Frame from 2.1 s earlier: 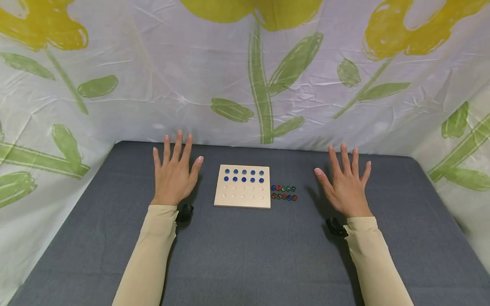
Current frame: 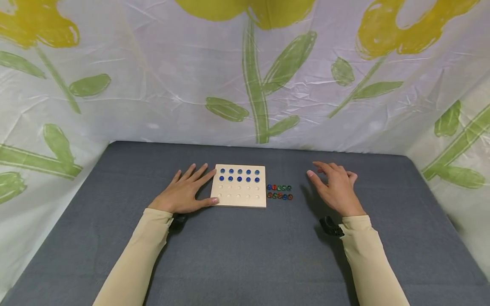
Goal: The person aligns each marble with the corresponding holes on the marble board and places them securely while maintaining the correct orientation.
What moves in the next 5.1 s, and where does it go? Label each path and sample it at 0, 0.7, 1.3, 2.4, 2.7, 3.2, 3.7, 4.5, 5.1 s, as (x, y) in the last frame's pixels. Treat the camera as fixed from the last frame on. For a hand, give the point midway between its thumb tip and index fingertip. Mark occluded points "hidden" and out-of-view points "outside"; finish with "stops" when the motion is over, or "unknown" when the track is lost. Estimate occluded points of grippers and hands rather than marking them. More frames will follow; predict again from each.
orange glass marble: (290, 197) (290, 197) (290, 197) (290, 197) (291, 196) (291, 196) (292, 189) (275, 187) (253, 182)
right hand: (306, 168) (302, 170) (293, 188) (287, 197) (286, 197) (286, 198) (286, 191) (270, 190) (247, 185)

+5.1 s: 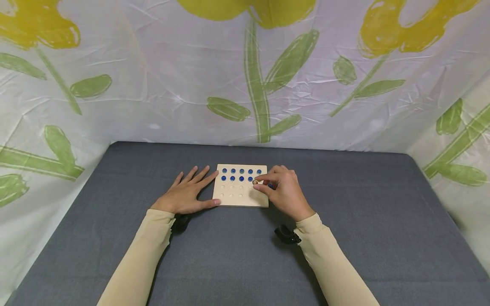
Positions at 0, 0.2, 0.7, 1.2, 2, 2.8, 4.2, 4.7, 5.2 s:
orange glass marble: (255, 182) (247, 182) (231, 183) (224, 184) stops
right hand: (249, 185) (242, 184) (226, 183) (219, 184) (217, 185) (248, 183) (289, 186) stops

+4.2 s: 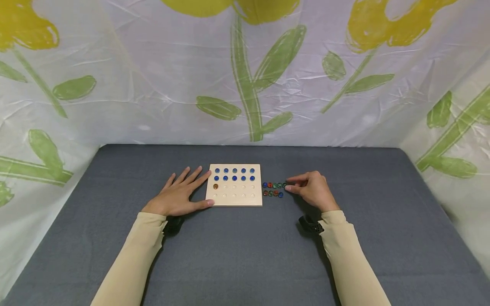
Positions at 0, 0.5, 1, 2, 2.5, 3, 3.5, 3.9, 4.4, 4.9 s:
green glass marble: (284, 185) (284, 185) (285, 184) (284, 184) (284, 178) (280, 174) (272, 174) (262, 178) (254, 184) (241, 192)
right hand: (282, 184) (281, 185) (280, 185) (279, 185) (279, 180) (274, 175) (266, 177) (257, 181) (249, 185) (237, 193)

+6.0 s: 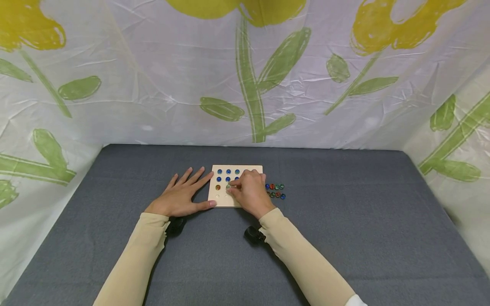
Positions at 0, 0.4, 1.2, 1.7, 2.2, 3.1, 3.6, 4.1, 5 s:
green glass marble: (282, 187) (282, 187) (282, 187) (282, 187) (282, 187) (282, 187) (282, 186) (281, 186) (273, 181)
right hand: (223, 186) (222, 186) (235, 183) (266, 180) (280, 179) (281, 185) (278, 186) (277, 187) (268, 184)

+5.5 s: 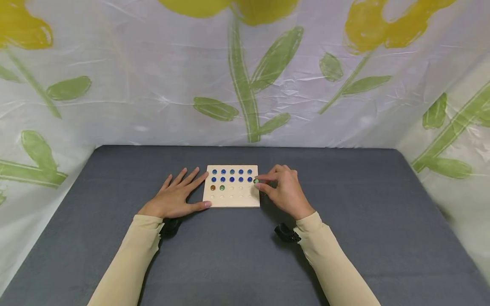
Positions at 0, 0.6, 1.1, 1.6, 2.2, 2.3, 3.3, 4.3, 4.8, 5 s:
green glass marble: (256, 181) (237, 185) (232, 187) stops
right hand: (251, 184) (231, 186) (227, 187) (227, 187) (244, 184) (248, 184) (278, 189) (273, 197) (272, 191) (270, 189)

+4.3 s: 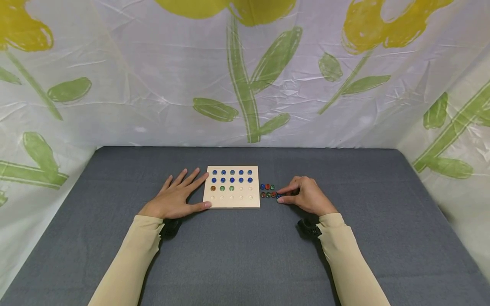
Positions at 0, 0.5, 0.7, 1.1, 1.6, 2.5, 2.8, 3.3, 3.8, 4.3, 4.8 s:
blue glass marble: (279, 196) (278, 189) (276, 188) (263, 187) (254, 178) (241, 188) stops
right hand: (273, 197) (272, 192) (270, 190) (258, 190) (249, 180) (236, 188) (236, 188) (236, 188) (245, 181) (264, 175) (271, 181)

